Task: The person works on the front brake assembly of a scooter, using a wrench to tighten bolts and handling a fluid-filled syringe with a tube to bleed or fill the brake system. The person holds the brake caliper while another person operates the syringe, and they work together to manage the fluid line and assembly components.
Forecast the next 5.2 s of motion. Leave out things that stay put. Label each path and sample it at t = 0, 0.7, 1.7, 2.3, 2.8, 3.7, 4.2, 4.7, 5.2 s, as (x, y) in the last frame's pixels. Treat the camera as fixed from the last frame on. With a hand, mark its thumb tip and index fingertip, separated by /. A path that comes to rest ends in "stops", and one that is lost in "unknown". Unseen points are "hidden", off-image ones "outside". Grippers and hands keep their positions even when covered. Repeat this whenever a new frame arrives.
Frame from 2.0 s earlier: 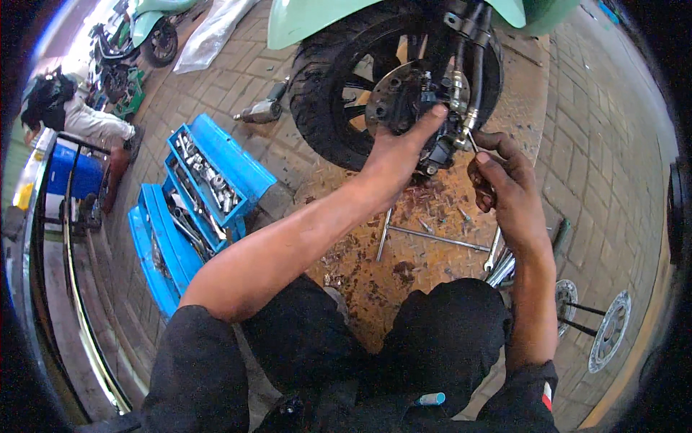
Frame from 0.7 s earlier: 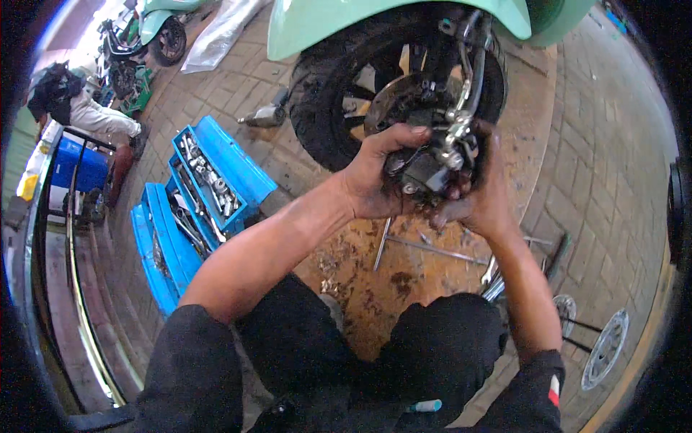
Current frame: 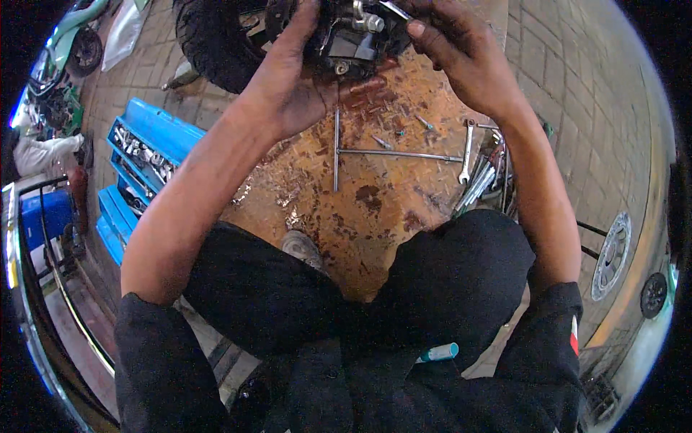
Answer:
black brake caliper: (353, 39) (385, 36) (395, 40) (395, 48) (401, 43) (398, 31) (403, 30) (412, 34) (414, 35)
small silver wrench: (397, 11) outside outside outside outside hidden hidden outside (443, 36)
left hand: outside/(381, 4) outside/(401, 10) outside/(413, 6) outside/(402, 7) outside/(410, 10) outside/(409, 9) outside/(413, 7) outside/(427, 9) outside/(426, 5)
right hand: (412, 19)/(406, 18) (438, 2)/outside (396, 3)/outside outside (407, 7)/outside outside outside outside (433, 16)/(458, 41)

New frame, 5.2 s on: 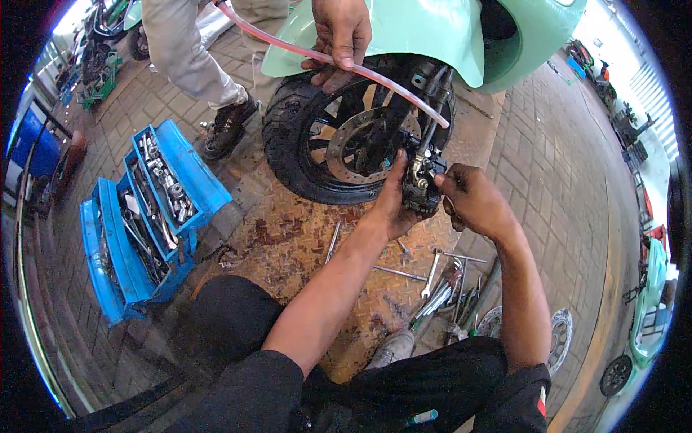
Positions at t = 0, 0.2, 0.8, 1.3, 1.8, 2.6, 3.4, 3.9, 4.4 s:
small silver wrench: (446, 201) (433, 167) (452, 156) (390, 302) stops
syringe with clear tube: (297, 50) (297, 50) (297, 50) (297, 50) (325, 30) (394, 47) (387, 49) (408, 33) (430, 27)
left hand: (398, 149)/(435, 166) (397, 149)/(434, 168) (395, 148)/(437, 168) (395, 147)/(435, 166) (398, 147)/(435, 165) (397, 147)/(434, 166) (401, 150)/(426, 167) (408, 153)/(429, 169) (410, 155)/(431, 169)
right hand: (439, 179)/(447, 195) (441, 173)/(449, 182) (457, 155)/(466, 167) (446, 196)/(458, 179) (427, 113)/(437, 110) (442, 141)/(444, 149) (438, 155)/(442, 154) (440, 152)/(451, 160) (437, 156)/(449, 161)

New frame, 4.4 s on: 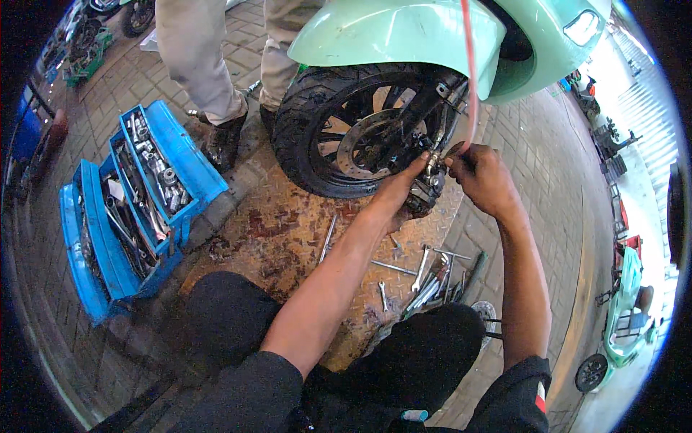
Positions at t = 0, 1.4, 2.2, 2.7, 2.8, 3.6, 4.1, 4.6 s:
syringe with clear tube: (470, 49) (414, 8) (428, 38) (414, 26) (417, 10) (425, 31) (433, 32) (449, 43)
right hand: (450, 161)/(459, 167) (432, 160)/(447, 154) (437, 156)/(445, 148) stops

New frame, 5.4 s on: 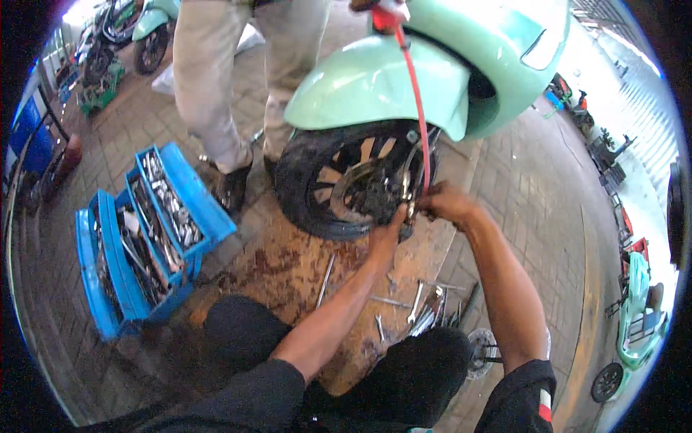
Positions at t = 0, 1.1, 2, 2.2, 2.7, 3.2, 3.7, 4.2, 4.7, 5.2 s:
black brake caliper: (394, 212) (380, 206) (424, 210) (438, 232) (411, 222) (416, 228) (420, 228) (412, 228) stops
small silver wrench: (379, 328) (379, 328) (379, 328) (379, 328) (379, 328) (410, 286) (457, 208) (434, 210) (434, 206) (433, 216)
syringe with clear tube: (412, 71) (384, 102) (355, 75) (344, 75) (310, 14) stops
left hand: (408, 207)/(412, 214) (402, 220)/(378, 206) (415, 214)/(427, 228) (418, 220)/(435, 231) (382, 203)/(420, 226) (394, 208)/(418, 220) (406, 207)/(426, 219) (403, 208)/(421, 219) (403, 206)/(422, 220) (405, 208)/(417, 216)
right hand: (420, 202)/(425, 210) (414, 207)/(414, 211) (409, 204)/(405, 223) (384, 244)/(364, 252) (386, 310)/(390, 305) (381, 333)/(382, 329) (454, 213)/(456, 207) (437, 209)/(443, 222) (433, 204)/(437, 209) (433, 218)/(440, 239)

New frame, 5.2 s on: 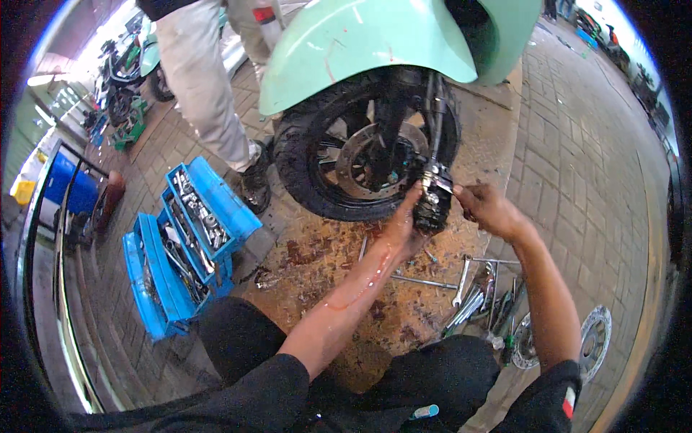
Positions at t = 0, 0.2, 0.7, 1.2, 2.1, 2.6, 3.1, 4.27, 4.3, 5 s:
black brake caliper: (434, 200) (439, 206) (442, 204) (444, 195) (452, 199) (436, 199) (432, 202) (434, 202) stops
small silver wrench: (449, 188) (452, 197) (451, 196) (454, 192) (450, 196) (439, 191) (434, 192) (438, 194) (437, 194) (452, 179)
left hand: (418, 183)/(438, 190) (425, 187)/(441, 190) (437, 184)/(451, 192) (439, 179)/(457, 186) (440, 178)/(451, 181) (432, 176)/(443, 181) (430, 177)/(441, 182) (428, 175)/(440, 178) (428, 175)/(440, 178) (431, 190)/(444, 191)
right hand: (455, 189)/(471, 214) (462, 196)/(469, 215) (470, 198)/(476, 212) (472, 193)/(485, 190) (453, 198)/(468, 204) (448, 192)/(462, 204) (448, 195)/(462, 206) (447, 190)/(456, 202) (446, 190)/(456, 202) (471, 174)/(462, 187)

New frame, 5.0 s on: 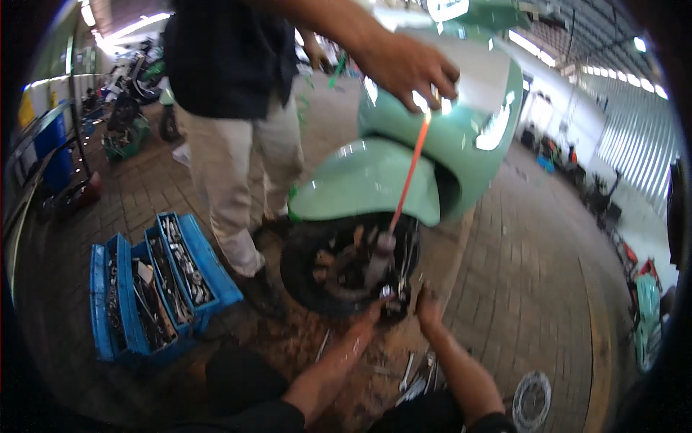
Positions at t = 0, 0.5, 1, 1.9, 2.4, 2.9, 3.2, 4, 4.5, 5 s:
small silver wrench: (416, 285) (427, 278) (416, 281) (420, 285) (412, 284) (405, 282) (413, 278) (412, 276) (398, 273) hidden
left hand: (391, 296)/(399, 298) (409, 314)/(397, 299) (403, 312)/(382, 288) (380, 291)/(407, 292) (381, 284)/(395, 280) (379, 287)/(395, 282) (371, 285)/(388, 280) stops
right hand: (423, 285)/(414, 295) (437, 280)/(436, 282) (424, 281)/(431, 286) (422, 291)/(423, 294) (408, 291)/(422, 293) (417, 279)/(421, 278) (414, 279)/(418, 272) (415, 277)/(418, 265) (401, 277)/(404, 270) (396, 273)/(406, 272)

